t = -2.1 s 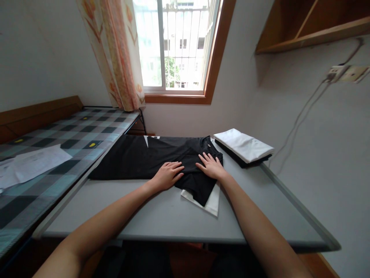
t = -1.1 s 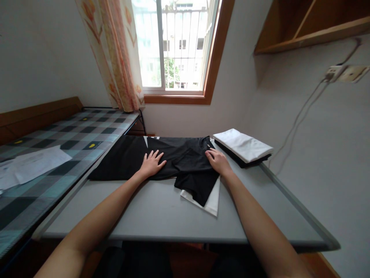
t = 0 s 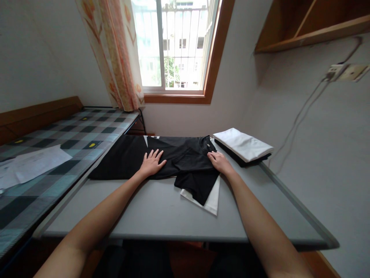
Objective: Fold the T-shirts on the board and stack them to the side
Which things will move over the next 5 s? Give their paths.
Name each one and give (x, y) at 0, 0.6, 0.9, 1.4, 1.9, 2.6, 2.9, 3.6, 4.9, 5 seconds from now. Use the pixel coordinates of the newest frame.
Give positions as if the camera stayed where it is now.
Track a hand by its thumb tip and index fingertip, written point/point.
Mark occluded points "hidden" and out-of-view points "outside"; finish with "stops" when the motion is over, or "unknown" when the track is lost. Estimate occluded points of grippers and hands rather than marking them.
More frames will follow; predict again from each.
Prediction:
black Nike T-shirt: (165, 157) (165, 158) (164, 161) (164, 165) (163, 166) (163, 166) (162, 166) (165, 154) (166, 157) (167, 158)
black T-shirt: (195, 186) (196, 187) (197, 195) (200, 214) (170, 192) stops
white T-shirt with yellow print: (212, 203) (213, 205) (216, 216) (223, 240) (226, 238) stops
left hand: (165, 161)/(163, 152) (166, 163)/(163, 153) (166, 167)/(163, 157) (157, 191)/(160, 182) (139, 196)/(145, 196) (78, 193)/(97, 186) (81, 187)/(87, 183) (111, 148)/(109, 147) (154, 166)/(155, 159) (158, 162)/(158, 158)
right hand: (207, 155)/(207, 154) (206, 156)/(208, 155) (207, 164)/(211, 159) (219, 183)/(216, 174) (222, 192)/(216, 184) (227, 190)/(221, 187) (226, 188)/(222, 187) (213, 155)/(210, 156) (203, 158)/(202, 157) (208, 155)/(208, 157)

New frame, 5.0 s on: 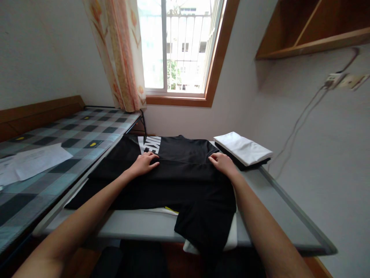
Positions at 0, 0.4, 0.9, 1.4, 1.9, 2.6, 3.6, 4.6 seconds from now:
left hand: (159, 163)/(160, 159) (162, 163)/(161, 161) (156, 160)/(155, 161) (153, 159)/(151, 161) (139, 161)/(141, 160) (130, 160)/(134, 159) (134, 152)/(132, 151) (168, 174)/(172, 162)
right hand: (209, 158)/(209, 160) (218, 165)/(218, 166) (218, 166)/(218, 168) (217, 165)/(218, 167) (217, 165)/(218, 167) (217, 165)/(218, 167) (217, 165)/(219, 166) (186, 173)/(186, 162)

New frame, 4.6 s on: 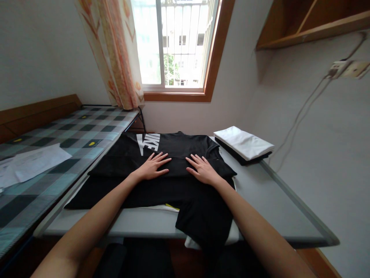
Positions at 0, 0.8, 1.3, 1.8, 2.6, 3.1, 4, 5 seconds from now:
left hand: (168, 171)/(172, 159) (138, 151)/(134, 145) (155, 157)/(156, 151) (158, 160)/(157, 151) (156, 158)/(154, 150) (155, 156)/(151, 149) (154, 156)/(150, 150) (156, 157)/(153, 150)

